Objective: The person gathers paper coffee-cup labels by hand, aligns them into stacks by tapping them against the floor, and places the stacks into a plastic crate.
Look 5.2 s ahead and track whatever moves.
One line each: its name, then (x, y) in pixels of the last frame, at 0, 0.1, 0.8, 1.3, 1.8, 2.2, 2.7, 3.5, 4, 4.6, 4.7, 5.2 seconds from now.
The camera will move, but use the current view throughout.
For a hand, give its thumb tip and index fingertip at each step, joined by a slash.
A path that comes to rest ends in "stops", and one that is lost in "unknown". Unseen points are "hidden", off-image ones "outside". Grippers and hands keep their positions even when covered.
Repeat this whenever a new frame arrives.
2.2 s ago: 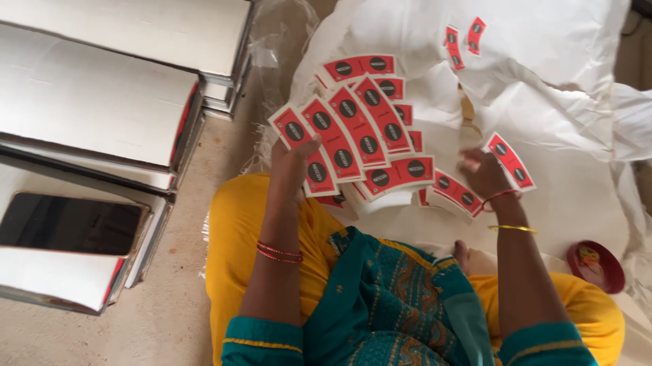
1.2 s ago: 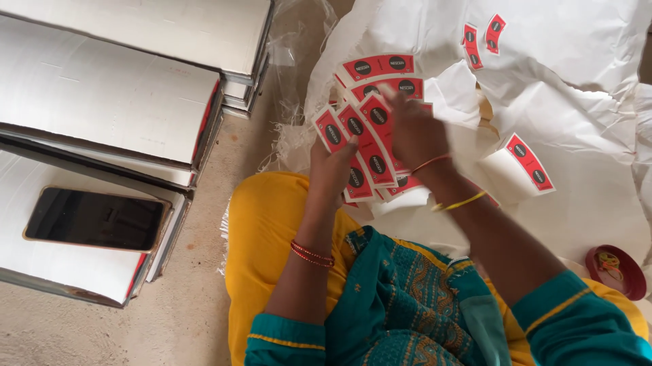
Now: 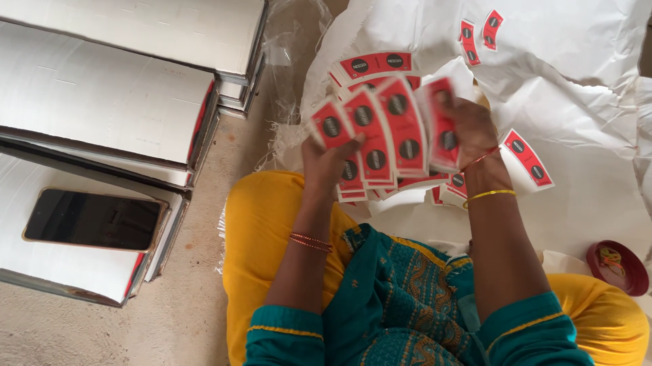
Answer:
bunch of red Nescafe cup labels: (379, 137) (344, 138) (357, 120) (405, 121) (419, 130) (442, 169) (452, 192) (449, 189) (367, 148) (472, 157) (477, 157) (464, 202)
left hand: (351, 137)/(340, 124) (337, 134)/(325, 123) (341, 131)/(330, 110) (395, 132)/(386, 103) (405, 134)/(398, 114) (414, 149)/(414, 132) (413, 145)/(417, 132) (417, 151)/(416, 137) (353, 132)/(347, 126) (434, 154)/(431, 127) (439, 157)/(435, 125) (426, 132)/(439, 149)
right hand: (476, 85)/(466, 90) (529, 83)/(516, 82) (459, 132)/(465, 107) (426, 122)/(440, 104) (445, 110)/(456, 103) (488, 125)/(463, 122) (495, 130)/(468, 127) (496, 146)/(483, 152) (599, 147)/(580, 151) (456, 156)/(477, 132) (453, 155)/(485, 129) (504, 145)/(472, 139)

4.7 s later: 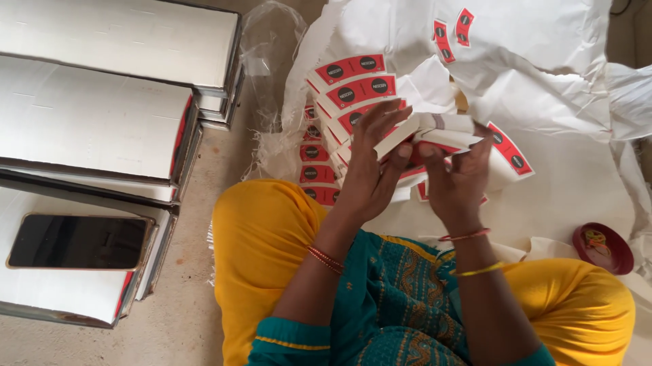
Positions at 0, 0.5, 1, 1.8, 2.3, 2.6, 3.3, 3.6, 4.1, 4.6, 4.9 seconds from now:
bunch of red Nescafe cup labels: (423, 140) (420, 185) (486, 189) (473, 180) (469, 177) (457, 172) stops
bunch of red Nescafe cup labels: (362, 104) (362, 104) (362, 104) (362, 104) (362, 104) (362, 104) (386, 118) (363, 122) (355, 134) (330, 133) (338, 142)
left hand: (406, 148)/(401, 119) (395, 126)/(410, 142) (340, 123)/(356, 131) (437, 153)/(399, 131) (310, 114)/(300, 107) (335, 129)/(318, 123) (360, 152)/(316, 144) (334, 151)/(324, 145) (325, 143)/(329, 134) (322, 143)/(323, 140) (318, 144)/(320, 140)
right hand: (422, 146)/(450, 118) (467, 132)/(438, 129) (536, 139)/(527, 136) (479, 167)/(471, 163) (461, 171)/(460, 170) (449, 154)/(445, 152) (431, 150)/(424, 152) (379, 182)/(367, 179) (414, 104)/(423, 99) (389, 120)/(389, 89) (404, 101)/(403, 85)

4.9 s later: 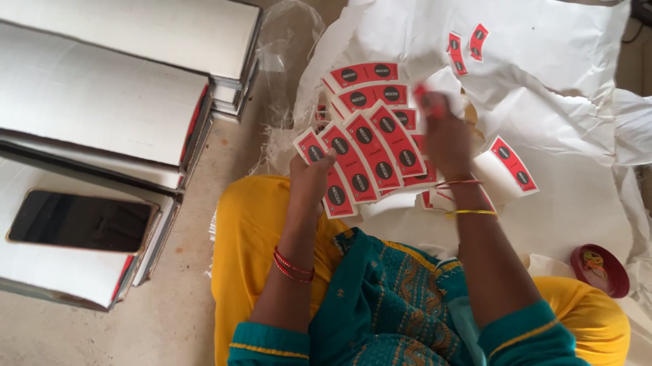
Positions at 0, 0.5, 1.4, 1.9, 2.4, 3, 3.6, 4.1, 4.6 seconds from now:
bunch of red Nescafe cup labels: (369, 155) (381, 157) (398, 170) (401, 172) (417, 195) (439, 205) (443, 209) (452, 208) (461, 208)
left hand: (332, 149)/(334, 144) (341, 150)/(342, 143) (354, 156)/(350, 144) (364, 158)/(364, 148) (390, 159)/(395, 151) (414, 168)/(419, 154) (422, 170)/(423, 157) (403, 173)/(404, 162) (419, 172)/(420, 172)
right hand: (423, 113)/(422, 97) (411, 120)/(411, 114) (469, 134)/(462, 128) (455, 149)/(449, 138) (459, 156)/(433, 147) (490, 166)/(470, 154) (499, 176)/(487, 169) (520, 176)/(517, 168) (503, 183)/(503, 172)

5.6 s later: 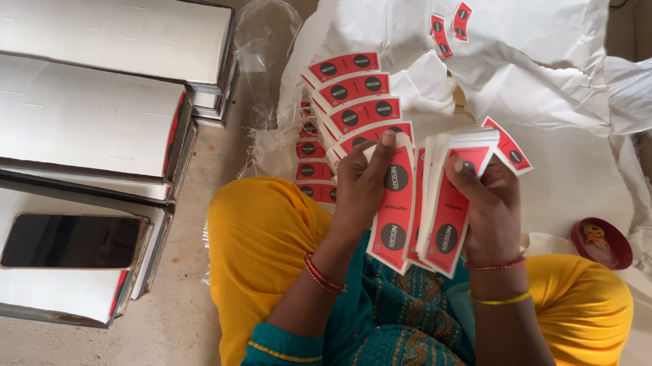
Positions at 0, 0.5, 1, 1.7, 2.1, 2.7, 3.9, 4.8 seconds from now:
bunch of red Nescafe cup labels: (423, 203) (439, 210) (526, 207) (529, 200) (528, 190) stops
bunch of red Nescafe cup labels: (366, 113) (366, 113) (366, 113) (366, 113) (366, 113) (369, 114) (328, 132) (329, 141)
left hand: (389, 137)/(397, 151) (398, 154)/(406, 167) (366, 143)/(376, 149) (299, 123)/(306, 125) (315, 130)/(303, 125) (324, 133)/(304, 126) (312, 147)/(312, 139) (317, 147)/(318, 140)
right hand: (452, 167)/(456, 148) (464, 181)/(466, 168) (549, 188)/(538, 185) (540, 178)/(553, 188) (470, 162)/(454, 159) (418, 145)/(412, 151) (384, 113)/(398, 87) (380, 116)/(381, 108)

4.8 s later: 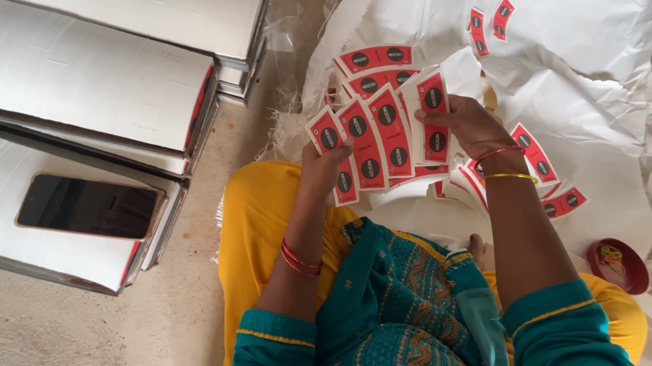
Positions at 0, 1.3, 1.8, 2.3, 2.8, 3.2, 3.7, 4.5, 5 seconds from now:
bunch of red Nescafe cup labels: (377, 142) (367, 154) (377, 154) (398, 151) (383, 145) (420, 165) (410, 162) (446, 190) (326, 140)
small stack of red Nescafe cup labels: (432, 118) (643, 151) (567, 222) (597, 216) stops
left hand: (350, 140)/(350, 132) (352, 148)/(346, 135) (361, 147)/(356, 133) (380, 148)/(377, 131) (376, 135)/(372, 126) (396, 146)/(396, 135) (392, 143)/(389, 130) (424, 165)/(427, 150) (342, 139)/(326, 119)
right hand: (420, 113)/(421, 104) (643, 136)/(646, 129) (570, 217)/(571, 215) (472, 153)/(479, 124) (405, 128)/(417, 119) (471, 124)/(441, 120) (446, 147)/(453, 155) (496, 142)/(471, 136) (589, 148)/(574, 155)

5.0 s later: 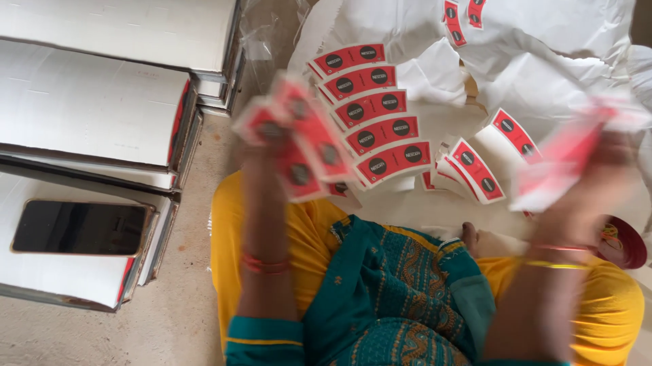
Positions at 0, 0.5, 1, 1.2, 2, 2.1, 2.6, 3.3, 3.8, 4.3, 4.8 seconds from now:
bunch of red Nescafe cup labels: (301, 142) (417, 184) (405, 177) (403, 192) (418, 194) (418, 191) (608, 196) (570, 191) (574, 181) stops
bunch of red Nescafe cup labels: (371, 107) (371, 107) (371, 107) (371, 107) (371, 107) (371, 107) (371, 107) (371, 107) (371, 107) (364, 113) (349, 118)
left hand: (321, 141)/(305, 124) (403, 148)/(409, 161) (392, 135)/(402, 142) (379, 130)/(411, 139) (384, 146)/(395, 172) (382, 150)/(396, 180) (338, 122)/(361, 132) (326, 120)/(345, 132) (328, 125)/(320, 118) (323, 129)/(313, 123) (293, 135)/(314, 127)
right hand: (549, 127)/(538, 135) (456, 136)/(442, 136) (442, 139)/(436, 141) (441, 139)/(416, 140) (437, 161)/(440, 152) (416, 161)/(421, 163) (643, 176)/(626, 182) (599, 186)/(592, 193) (456, 165)/(450, 163) (427, 145)/(424, 153) (393, 165)/(384, 167)

